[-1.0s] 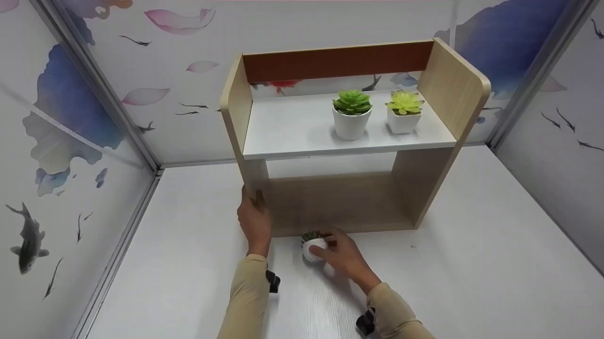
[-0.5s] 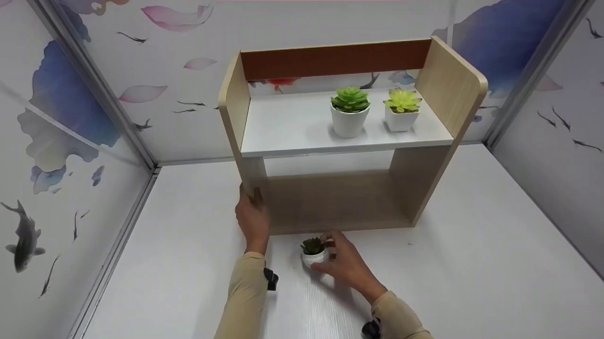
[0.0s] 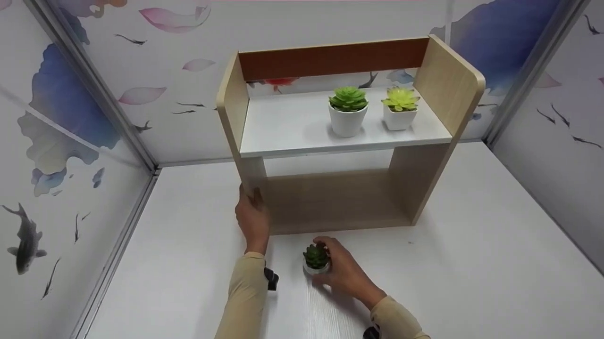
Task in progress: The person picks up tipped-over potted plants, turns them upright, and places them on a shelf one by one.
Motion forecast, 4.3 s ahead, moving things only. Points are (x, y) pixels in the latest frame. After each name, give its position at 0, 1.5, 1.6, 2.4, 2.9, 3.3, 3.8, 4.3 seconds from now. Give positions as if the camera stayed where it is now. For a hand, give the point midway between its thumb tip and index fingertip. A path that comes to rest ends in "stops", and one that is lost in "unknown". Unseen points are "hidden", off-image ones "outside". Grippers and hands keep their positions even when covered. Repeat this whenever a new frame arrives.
dark green succulent in a round white pot: (316, 260) (313, 243) (311, 239) (308, 199) (306, 172) (298, 137) (289, 115) (286, 118)
right hand: (317, 258) (311, 244) (310, 239) (309, 200) (309, 170) (302, 135) (291, 113) (289, 115)

